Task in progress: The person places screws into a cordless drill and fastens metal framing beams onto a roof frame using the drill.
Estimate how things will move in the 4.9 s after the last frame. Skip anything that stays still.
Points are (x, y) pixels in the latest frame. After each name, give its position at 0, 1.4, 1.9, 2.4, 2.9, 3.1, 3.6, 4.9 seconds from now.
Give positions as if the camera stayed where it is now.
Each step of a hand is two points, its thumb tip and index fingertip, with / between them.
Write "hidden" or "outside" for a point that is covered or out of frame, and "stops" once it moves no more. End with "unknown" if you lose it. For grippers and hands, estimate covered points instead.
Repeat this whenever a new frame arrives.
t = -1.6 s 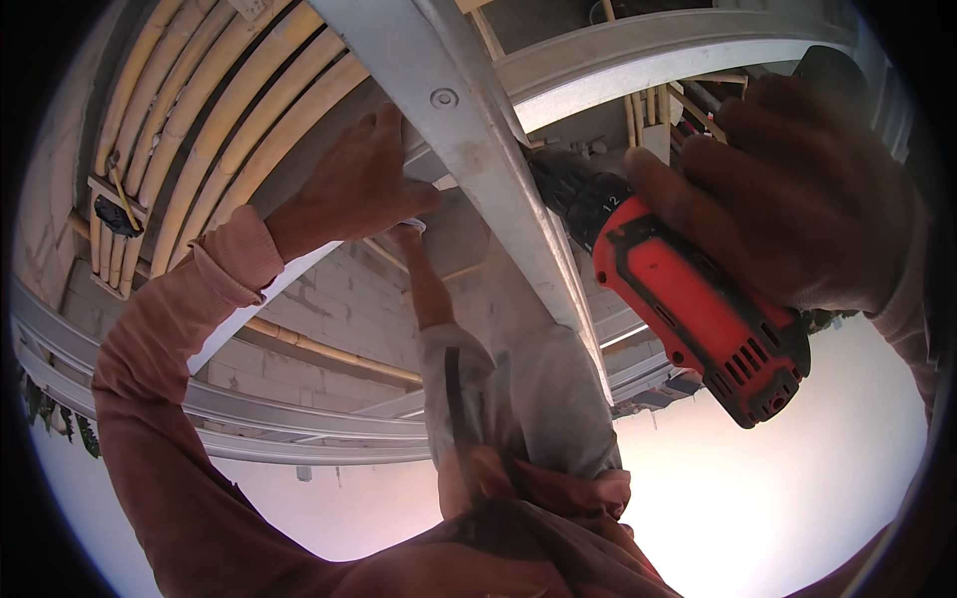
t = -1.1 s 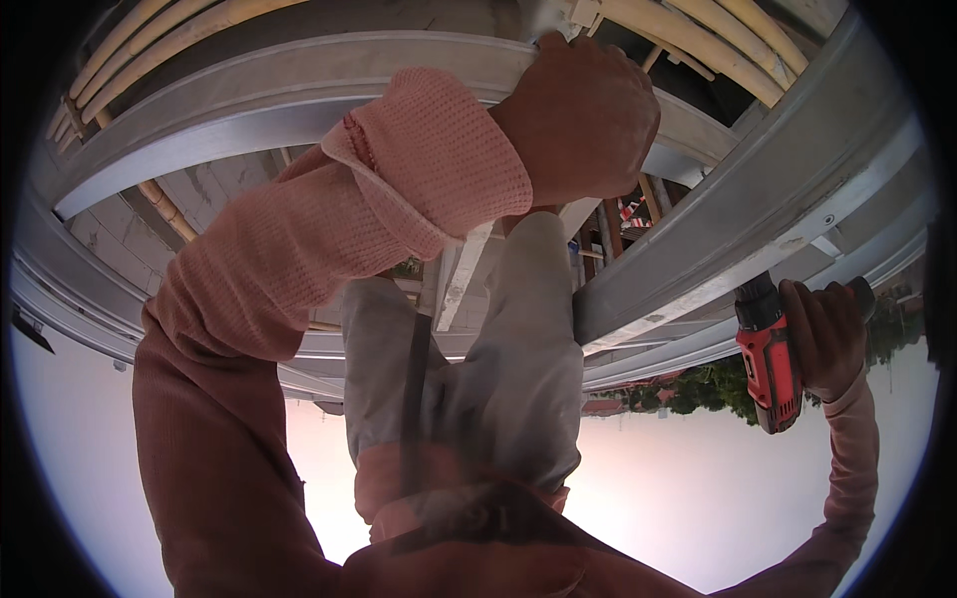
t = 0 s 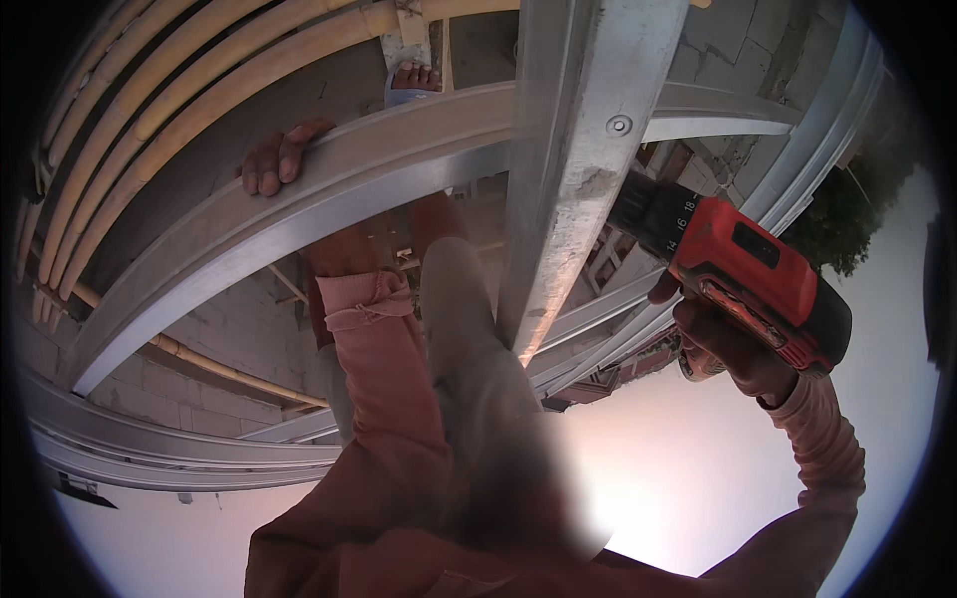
red and black cordless drill: (740, 269) (796, 323) (790, 346) (784, 369) (753, 339) (726, 371) (724, 328) (599, 345)
left hand: (215, 171)/(237, 197) (216, 176)/(227, 191) (245, 165)/(258, 180) (265, 150)/(277, 168) (281, 145)/(293, 161) (283, 149)/(294, 167) (229, 162)/(246, 187) outside
right hand: (691, 316)/(674, 270) (714, 329)/(719, 287) (736, 343)/(737, 295) (744, 348)/(738, 294) (695, 355)/(676, 321) (664, 367)/(659, 366) (658, 332)/(657, 276) (560, 369)/(555, 345)

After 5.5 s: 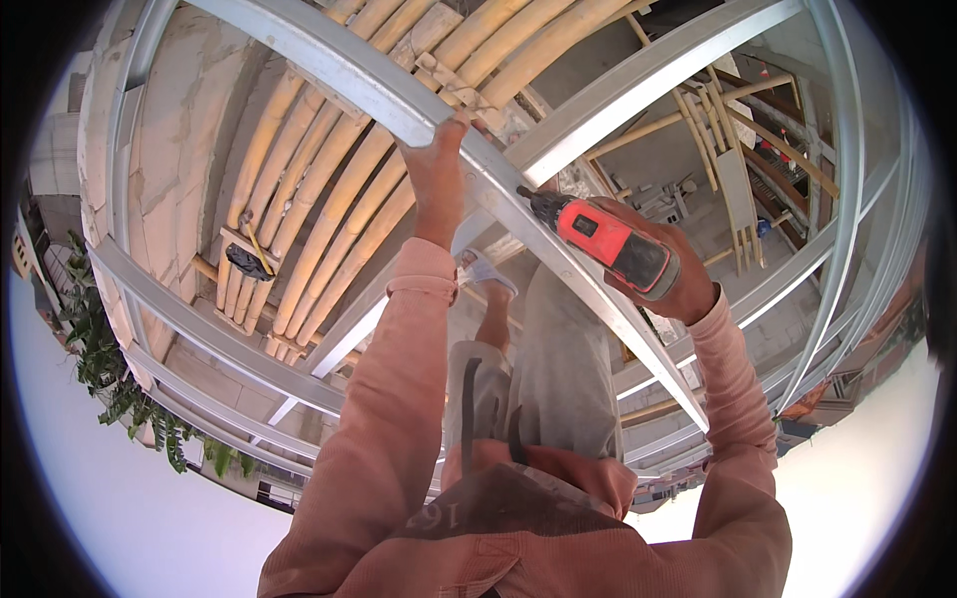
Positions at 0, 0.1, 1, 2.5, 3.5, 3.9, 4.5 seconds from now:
red and black cordless drill: (606, 242) (605, 241) (595, 232) (630, 235) (665, 323) (628, 362) (555, 455)
left hand: (458, 121)/(455, 111) (460, 122)/(458, 109) (473, 123)/(465, 107) (465, 117)/(455, 109) (442, 244)/(473, 220) (488, 341)/(488, 285) (260, 420)/(313, 371)
right hand: (606, 278)/(597, 201) (607, 269)/(591, 189) (587, 264)/(579, 220) (609, 273)/(605, 253) (638, 361)/(621, 329) (612, 397)/(585, 358) (510, 474)/(495, 442)

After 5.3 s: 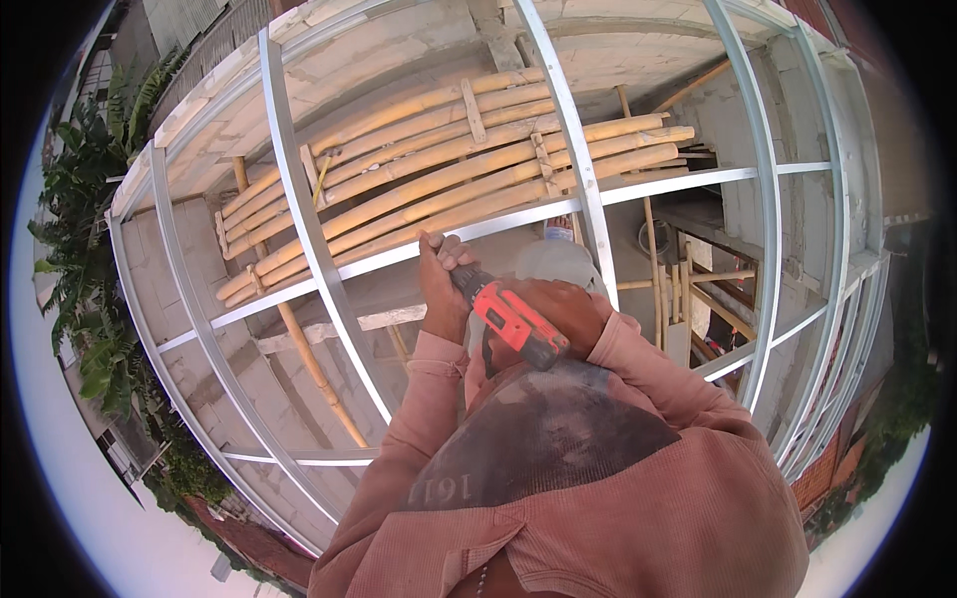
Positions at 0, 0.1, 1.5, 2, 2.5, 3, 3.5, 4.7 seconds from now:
red and black cordless drill: (508, 315) (514, 318) (509, 313) (504, 311) (505, 307) (517, 296) (529, 288) (540, 288)
left hand: (418, 231)/(431, 246) (418, 216)/(441, 231) (430, 220)/(448, 232) (435, 228)/(448, 243) (424, 226)/(437, 244) (422, 212)/(437, 239) (420, 202)/(438, 211) (423, 200)/(441, 220)
right hand: (519, 333)/(501, 284) (526, 319)/(508, 273) (525, 309)/(497, 270) (520, 324)/(493, 272) (517, 325)/(494, 269) (519, 312)/(507, 257) (518, 305)/(506, 256) (526, 301)/(515, 251)

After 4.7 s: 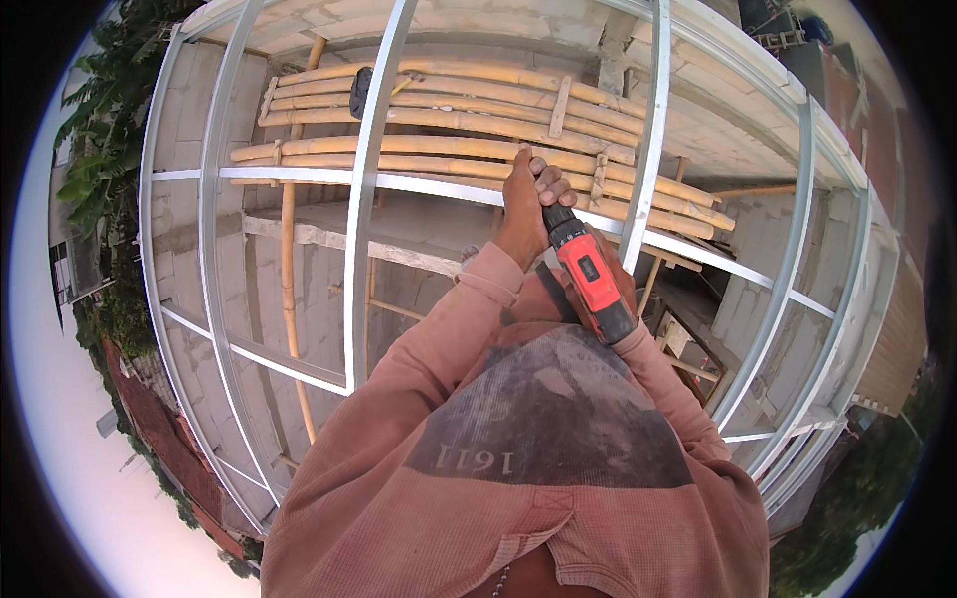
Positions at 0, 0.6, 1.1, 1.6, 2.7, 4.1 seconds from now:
red and black cordless drill: (588, 272) (552, 272) (531, 273) (522, 283) (588, 304) (609, 366)
left hand: (520, 146)/(530, 171) (511, 167)/(502, 189) (511, 167)/(495, 184) (513, 167)/(507, 191) (554, 194)/(548, 208) (540, 191)/(565, 178)
right hand: (568, 278)/(586, 228) (555, 294)/(562, 242) (532, 308)/(550, 243) (540, 298)/(545, 254) (570, 325)/(600, 295) (604, 350)/(611, 351)

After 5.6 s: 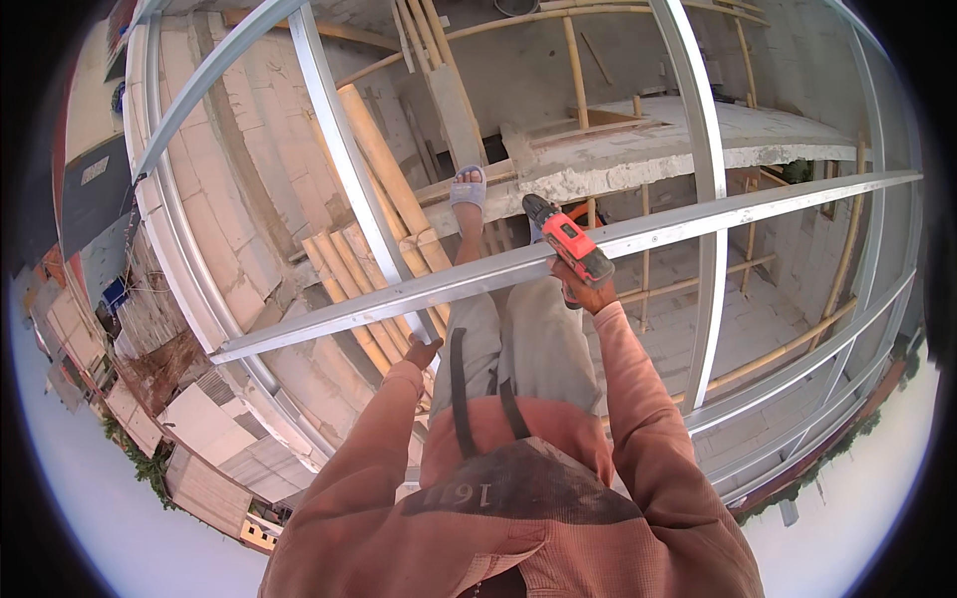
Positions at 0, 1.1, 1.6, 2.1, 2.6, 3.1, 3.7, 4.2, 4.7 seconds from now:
red and black cordless drill: (567, 239) (466, 335) (419, 338) (514, 319) (557, 342) (555, 336) (622, 374) (592, 377) (586, 365)
left hand: (444, 338)/(408, 334) (472, 250)/(488, 248) (427, 240)/(446, 241) (503, 197)/(521, 211) (563, 192)/(542, 240) (560, 196)/(541, 235) (672, 213)/(639, 269) (645, 225)/(592, 272) (632, 214)/(582, 264)
right hand: (552, 263)/(559, 251) (498, 368)/(505, 315) (523, 317)/(522, 304) (560, 393)/(603, 331) (561, 404)/(597, 345) (555, 401)/(592, 332) (578, 406)/(657, 352) (565, 418)/(640, 346) (560, 404)/(622, 329)

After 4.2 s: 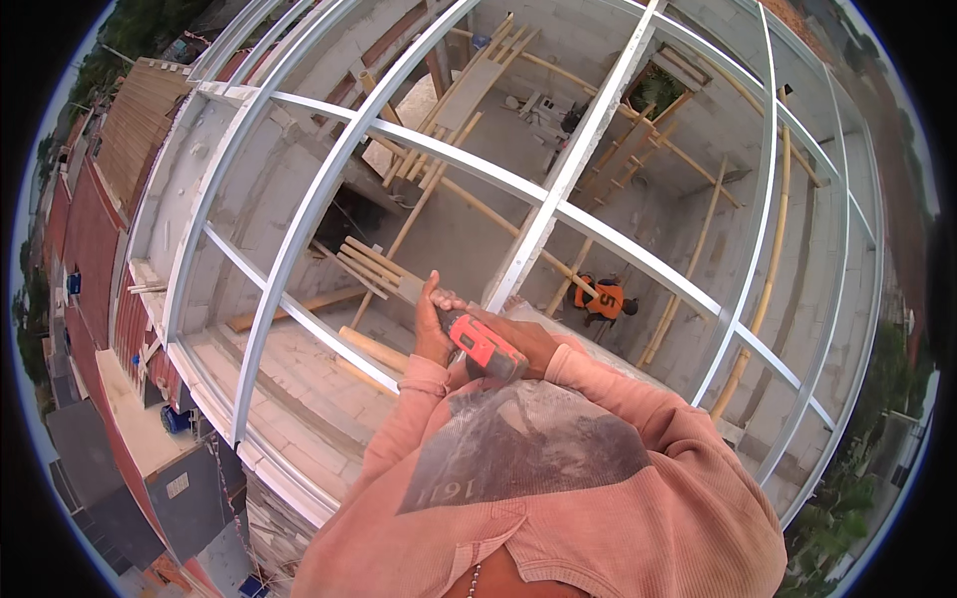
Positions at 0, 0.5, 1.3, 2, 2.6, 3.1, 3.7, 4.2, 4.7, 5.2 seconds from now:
red and black cordless drill: (478, 342) (480, 342) (485, 329) (492, 337) (498, 325) (480, 314) (479, 332) (578, 357) (563, 384) (530, 357)
left hand: (434, 269)/(428, 303) (433, 271)/(430, 305) (441, 285)/(466, 289) (453, 291)/(472, 297) (447, 299)/(472, 301) (432, 384)/(439, 381) (416, 389)/(422, 387) (442, 345)/(433, 332) (463, 356)/(455, 352) (528, 297)/(548, 311)
right hand: (484, 371)/(473, 309) (485, 370)/(472, 311) (486, 355)/(487, 292) (493, 355)/(484, 311) (496, 348)/(482, 305) (492, 332)/(468, 306) (491, 348)/(470, 317) (570, 374)/(570, 348) (563, 398)/(573, 367) (550, 375)/(556, 330)

